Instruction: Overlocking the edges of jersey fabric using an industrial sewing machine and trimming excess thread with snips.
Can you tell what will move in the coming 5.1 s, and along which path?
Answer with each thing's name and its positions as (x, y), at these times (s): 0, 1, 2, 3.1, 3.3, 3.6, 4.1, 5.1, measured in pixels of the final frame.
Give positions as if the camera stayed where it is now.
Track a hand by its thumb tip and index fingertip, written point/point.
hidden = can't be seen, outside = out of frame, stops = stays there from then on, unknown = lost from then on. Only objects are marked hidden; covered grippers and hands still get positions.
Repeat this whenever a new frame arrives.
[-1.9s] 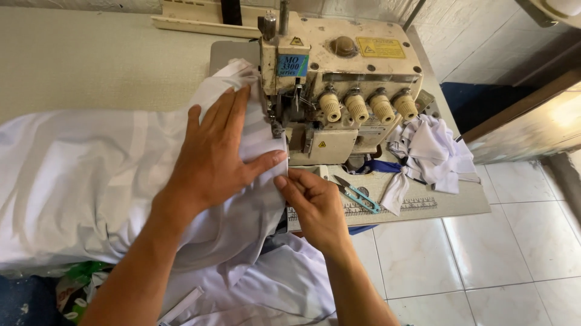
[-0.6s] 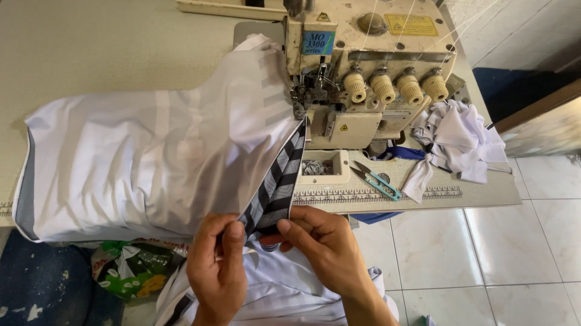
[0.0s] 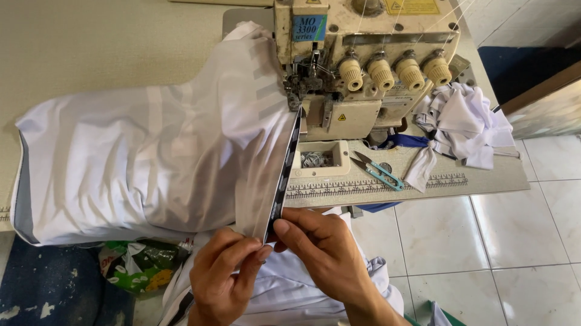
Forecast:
white jersey with dark trim: (163, 154) (162, 155) (169, 154) (137, 187) (117, 194) (116, 197) (148, 176) (166, 162)
turquoise thread snips: (378, 171) (378, 171) (378, 171) (273, 213) (226, 251) (212, 240) (322, 208) (370, 184)
left hand: (265, 248)/(258, 241) (277, 129)/(241, 82) (277, 94)/(263, 54) (168, 226)/(160, 211) (165, 245)/(154, 243) (166, 263)/(157, 261) (176, 270)/(175, 258) (135, 192)/(116, 176)
right hand: (277, 223)/(268, 239) (297, 218)/(295, 225) (295, 153)/(291, 161) (265, 222)/(266, 210) (220, 237)/(217, 240) (203, 243)/(205, 252) (286, 215)/(292, 202) (272, 213)/(293, 229)

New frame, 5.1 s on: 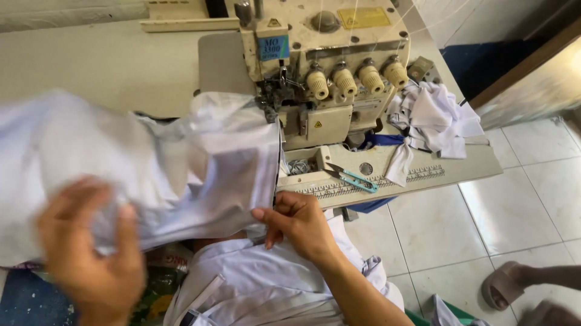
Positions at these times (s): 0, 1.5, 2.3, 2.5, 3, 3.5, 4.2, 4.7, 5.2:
white jersey with dark trim: (145, 172) (153, 173) (151, 169) (146, 170) (158, 168) (133, 186) (146, 177) (144, 165) (138, 162)
left hand: (117, 203)/(98, 190) (244, 147)/(230, 116) (236, 102)/(231, 74) (231, 95)/(233, 73) (269, 258)/(253, 205) (269, 228)/(271, 226) (274, 224)/(271, 222) (258, 183)/(266, 170) (248, 165)/(258, 154)
right hand: (253, 212)/(273, 225) (281, 225)/(283, 232) (266, 174)/(271, 178) (262, 170)/(266, 173) (273, 234)/(283, 250) (297, 232)/(295, 258) (286, 236)/(286, 229) (282, 242)/(272, 240) (273, 201)/(265, 200)

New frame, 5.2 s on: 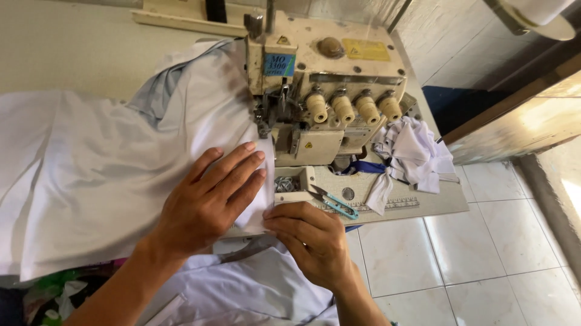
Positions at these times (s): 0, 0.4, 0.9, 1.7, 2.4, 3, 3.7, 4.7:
white jersey with dark trim: (132, 168) (119, 160) (102, 157) (63, 162) (76, 170) (66, 171) (60, 189) outside
turquoise thread snips: (335, 203) (335, 203) (334, 198) (332, 194) (266, 147) (256, 157) (235, 164) (350, 193)
left hand: (252, 184)/(263, 173) (217, 174)/(255, 157) (208, 142)/(250, 120) (189, 108)/(212, 89) (198, 113)/(203, 140) (193, 117)/(200, 140) (196, 142)/(203, 164) outside/(247, 318)
right hand: (275, 225)/(266, 224) (276, 195)/(269, 193) (269, 158)/(265, 152) (337, 202)/(335, 187) (260, 157)/(267, 139) (250, 162)/(255, 147) (232, 173)/(236, 160) (341, 292)/(335, 266)

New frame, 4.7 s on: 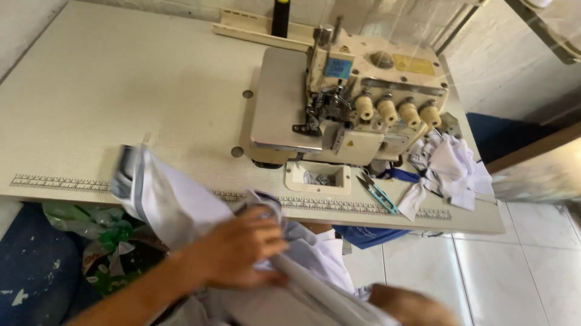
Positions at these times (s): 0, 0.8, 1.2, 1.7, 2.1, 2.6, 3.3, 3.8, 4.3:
white jersey with dark trim: (227, 249) (247, 283) (249, 283) (233, 285) (259, 273) (205, 144) (239, 152) (240, 146) (249, 145)
left hand: (271, 265)/(283, 256) (116, 282)/(146, 234) (213, 215)/(204, 215) (233, 237)/(233, 233) (206, 293)/(208, 282) (305, 145)/(299, 143) (319, 118)/(316, 115) (313, 108)/(313, 111) (311, 103)/(313, 104)
right hand: (367, 236)/(362, 221) (453, 253)/(427, 223) (294, 285)/(284, 277) (240, 235)/(235, 213) (289, 223)/(289, 231) (296, 139)/(295, 147) (333, 123)/(334, 132) (330, 121)/(332, 148) (329, 119)/(329, 141)

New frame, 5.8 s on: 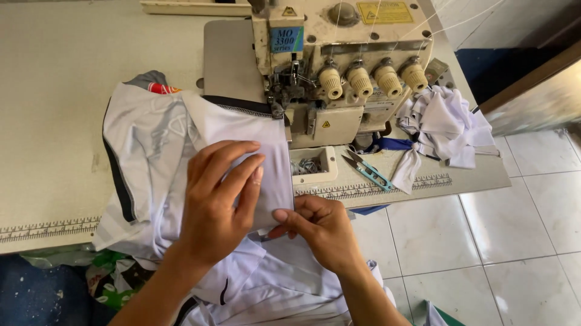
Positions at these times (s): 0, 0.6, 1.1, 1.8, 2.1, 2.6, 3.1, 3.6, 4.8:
white jersey with dark trim: (186, 172) (186, 173) (188, 168) (187, 164) (190, 171) (188, 181) (181, 178) (176, 179) (138, 156)
turquoise thread snips: (369, 171) (369, 171) (369, 171) (369, 171) (369, 171) (352, 159) (265, 133) (299, 147) (350, 180)
left hand: (256, 169)/(262, 159) (253, 151)/(271, 131) (251, 134)/(267, 115) (255, 103)/(233, 62) (241, 69)/(234, 41) (233, 94)/(234, 95) (202, 102)/(210, 112) (202, 114)/(208, 119) unknown
right hand: (276, 213)/(293, 231) (285, 214)/(287, 228) (284, 198)/(279, 204) (277, 163)/(276, 173) (277, 153)/(274, 169) (352, 163)/(351, 161) (240, 136)/(252, 115) (274, 147)/(289, 127) (257, 208)/(260, 210)

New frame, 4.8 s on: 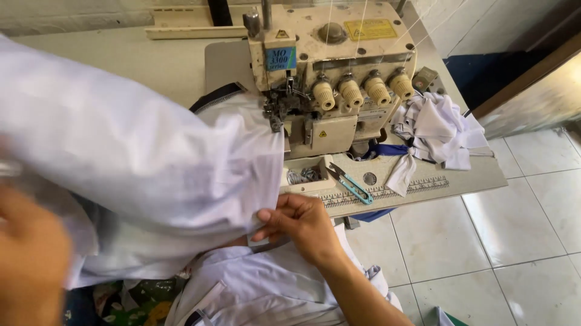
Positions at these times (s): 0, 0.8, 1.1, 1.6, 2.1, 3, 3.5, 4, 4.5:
white jersey with dark trim: (145, 168) (160, 178) (158, 179) (153, 181) (164, 188) (170, 184) (170, 176) (169, 167) (162, 173)
right hand: (259, 213)/(261, 215) (285, 219)/(292, 220) (281, 201)/(285, 203) (271, 198)/(275, 196) (276, 251)/(285, 260) (288, 247)/(285, 251) (283, 217)/(288, 221) (278, 188)/(283, 191) (271, 187)/(273, 186)

